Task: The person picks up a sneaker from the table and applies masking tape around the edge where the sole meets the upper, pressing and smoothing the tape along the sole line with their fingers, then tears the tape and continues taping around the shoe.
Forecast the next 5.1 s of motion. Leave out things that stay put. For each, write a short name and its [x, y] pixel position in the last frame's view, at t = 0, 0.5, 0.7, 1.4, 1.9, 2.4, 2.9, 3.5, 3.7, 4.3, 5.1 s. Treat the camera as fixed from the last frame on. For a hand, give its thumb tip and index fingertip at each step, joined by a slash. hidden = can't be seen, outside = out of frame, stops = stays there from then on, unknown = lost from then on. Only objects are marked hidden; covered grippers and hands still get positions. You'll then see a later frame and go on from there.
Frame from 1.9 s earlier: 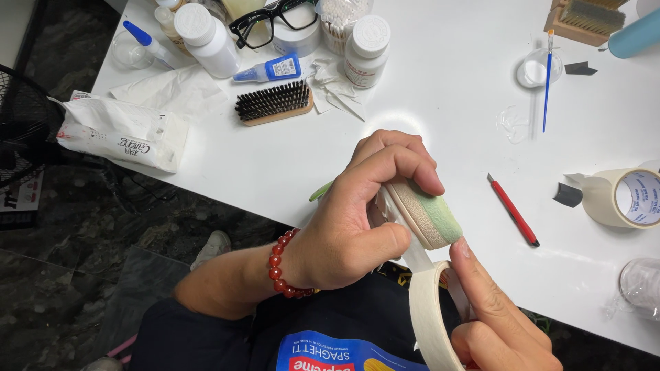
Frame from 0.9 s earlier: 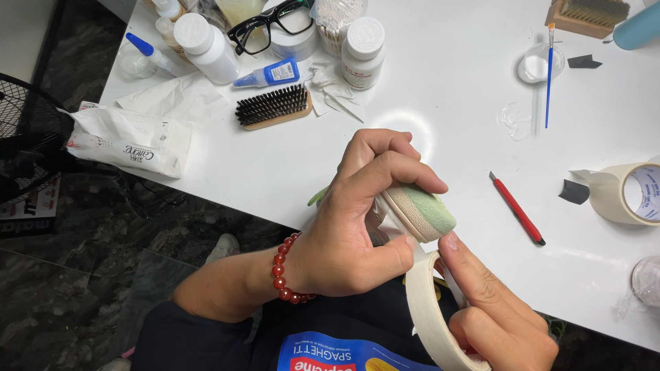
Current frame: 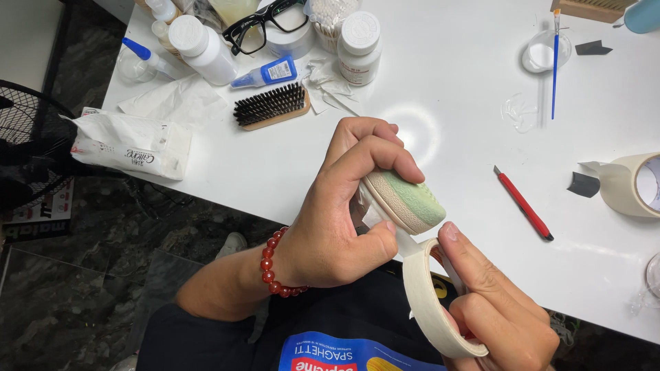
white sneaker with green and beige sole: [398, 201] [398, 199] [395, 197] [407, 175] [408, 168] [409, 172] [418, 170] [425, 158] [422, 156] [418, 150] [421, 142]
narrow roll of masking tape: [441, 299] [435, 292] [431, 287] [434, 259] [431, 262] [444, 278] [455, 286] [453, 278] [450, 275] [445, 264] [439, 252]
left hand: [383, 231]/[411, 185] [387, 228]/[403, 186] [384, 228]/[399, 182] [400, 202]/[410, 140] [398, 195]/[411, 135] [392, 200]/[411, 145] [394, 192]/[422, 141] [400, 169]/[431, 124] [401, 172]/[430, 121] [401, 171]/[421, 119] [408, 171]/[425, 101]
right hand: [435, 290]/[462, 323] [424, 285]/[452, 311] [423, 284]/[447, 303] [421, 256]/[448, 278] [419, 257]/[452, 282] [414, 277]/[431, 272] [484, 355]/[421, 280] [470, 308]/[453, 234] [464, 300]/[423, 217] [457, 289]/[427, 206] [438, 270]/[424, 194]

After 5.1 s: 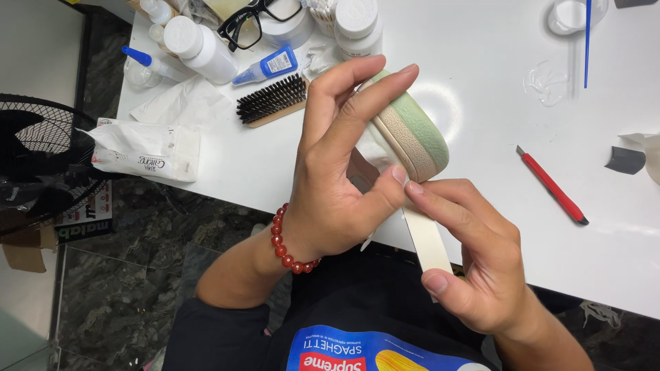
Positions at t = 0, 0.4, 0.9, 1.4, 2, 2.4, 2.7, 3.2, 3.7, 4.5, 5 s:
white sneaker with green and beige sole: [399, 136] [396, 133] [398, 133] [398, 129] [382, 123] [373, 120] [379, 120] stops
narrow roll of masking tape: [429, 253] [424, 249] [426, 251] [424, 250] [414, 238] [406, 237] [410, 235] [412, 233] [417, 246] [413, 242] [410, 238]
left hand: [390, 168]/[398, 91] [386, 159]/[397, 81] [385, 167]/[403, 82] [399, 164]/[401, 79] [379, 153]/[378, 61] [366, 146]/[366, 56] [386, 154]/[372, 56] [378, 153]/[376, 54] [376, 149]/[374, 54] [371, 147]/[371, 55] [383, 150]/[371, 60]
right hand: [428, 272]/[414, 189] [422, 270]/[411, 189] [435, 266]/[406, 189] [432, 269]/[404, 192] [427, 253]/[402, 178] [406, 248]/[402, 170] [408, 246]/[399, 169] [414, 242]/[417, 160] [439, 236]/[402, 173] [427, 236]/[400, 171] [409, 241]/[397, 173]

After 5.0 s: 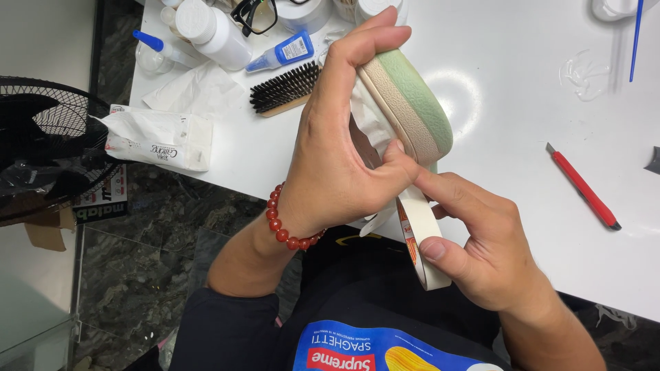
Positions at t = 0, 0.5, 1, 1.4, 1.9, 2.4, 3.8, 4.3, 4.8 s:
white sneaker with green and beige sole: [395, 112] [392, 113] [393, 113] [391, 113] [389, 112] [393, 113] [383, 103] [371, 107] [371, 112]
narrow roll of masking tape: [423, 239] [426, 242] [424, 240] [428, 245] [428, 237] [425, 232] [419, 227] [423, 222] [417, 221]
left hand: [396, 144]/[387, 46] [385, 151]/[386, 44] [381, 151]/[389, 45] [383, 150]/[385, 46] [389, 151]/[384, 51] [390, 149]/[382, 53] [387, 134]/[369, 55] [377, 122]/[353, 23] [364, 121]/[343, 19]
right hand: [423, 242]/[411, 169] [430, 248]/[419, 171] [424, 246]/[406, 177] [444, 236]/[400, 178] [447, 229]/[404, 175] [445, 225]/[405, 174] [447, 206]/[408, 155] [423, 208]/[403, 183] [392, 232]/[421, 182]

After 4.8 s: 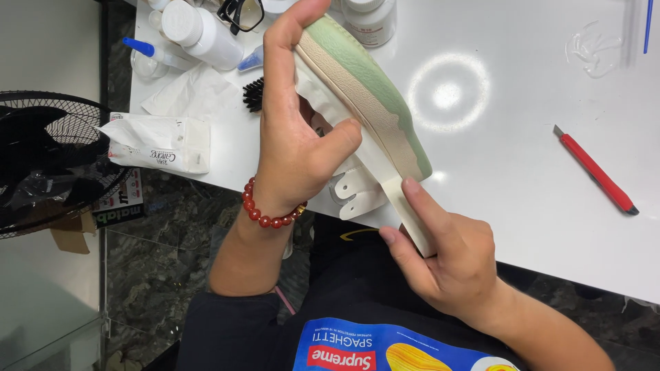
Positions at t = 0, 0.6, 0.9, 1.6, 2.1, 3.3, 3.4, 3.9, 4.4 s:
narrow roll of masking tape: [412, 217] [410, 216] [406, 213] [406, 209] [408, 201] [409, 203] [409, 204] hidden hidden
left hand: [351, 117]/[317, 13] [359, 125]/[327, 29] [363, 129]/[322, 29] [372, 129]/[321, 37] [376, 125]/[326, 43] [377, 130]/[325, 41] [380, 128]/[325, 45] [373, 129]/[330, 52] [369, 136]/[325, 50]
right hand: [388, 228]/[413, 177] [394, 219]/[377, 150] [392, 220]/[374, 151] [393, 215]/[379, 151] [394, 206]/[381, 142] [393, 203]/[376, 144] [393, 201]/[376, 142] [389, 197]/[378, 152] [391, 193]/[374, 148]

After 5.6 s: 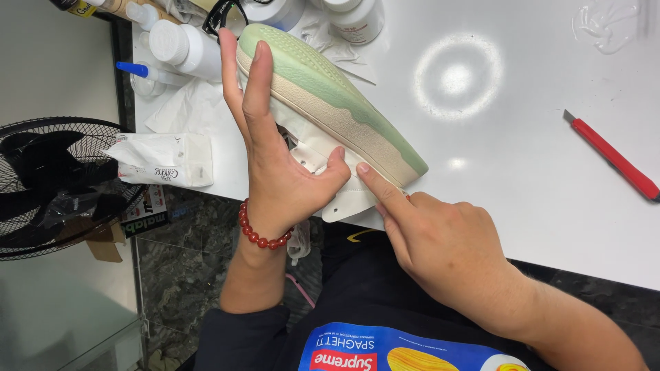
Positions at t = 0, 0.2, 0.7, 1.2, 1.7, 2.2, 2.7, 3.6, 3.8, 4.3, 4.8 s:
white sneaker with green and beige sole: [326, 120] [326, 118] [326, 122] [326, 121] [328, 120] [328, 122] [317, 138] [320, 125] [320, 126] [322, 117] [323, 115]
narrow roll of masking tape: [405, 196] [415, 206] [407, 196] hidden hidden hidden hidden [391, 199] [392, 201] [385, 211] [378, 222]
left hand: [340, 141]/[260, 72] [336, 139]/[258, 65] [335, 141]/[256, 64] [344, 139]/[264, 60] [354, 153]/[263, 57] [351, 152]/[271, 66] [338, 159]/[237, 119] [341, 170]/[331, 153] [338, 163]/[333, 155] [334, 155]/[329, 146] [344, 154]/[331, 140]
right hand: [388, 217]/[361, 161] [394, 222]/[365, 168] [388, 216]/[358, 161] [383, 217]/[358, 157] [386, 220]/[368, 174] [384, 219]/[362, 162] [381, 216]/[355, 167] [364, 222]/[353, 167] [364, 222]/[348, 164] [366, 221]/[346, 161] [362, 231]/[350, 167]

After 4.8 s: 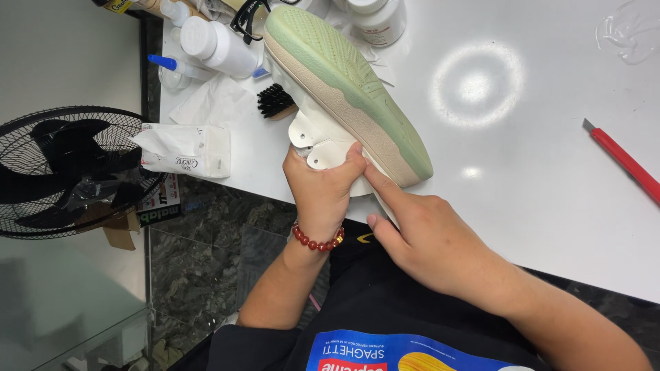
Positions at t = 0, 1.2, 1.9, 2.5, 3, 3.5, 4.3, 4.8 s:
white sneaker with green and beige sole: [340, 105] [365, 116] [373, 125] [366, 118] [381, 116] [380, 124] [378, 132] [375, 139]
narrow roll of masking tape: [390, 213] [419, 230] [436, 240] [432, 238] [422, 245] [438, 243] [459, 242] [462, 245]
left hand: [360, 144]/[347, 130] [364, 142]/[341, 118] [371, 150]/[348, 119] [366, 154]/[342, 126] [378, 150]/[346, 125] [382, 155]/[326, 90] [376, 187]/[372, 153] [376, 216]/[382, 167]
right hand: [374, 221]/[365, 157] [405, 233]/[394, 178] [417, 239]/[410, 193] [420, 242]/[406, 185] [411, 256]/[397, 190] [415, 255]/[402, 191] [429, 268]/[405, 205] [434, 271]/[412, 217]

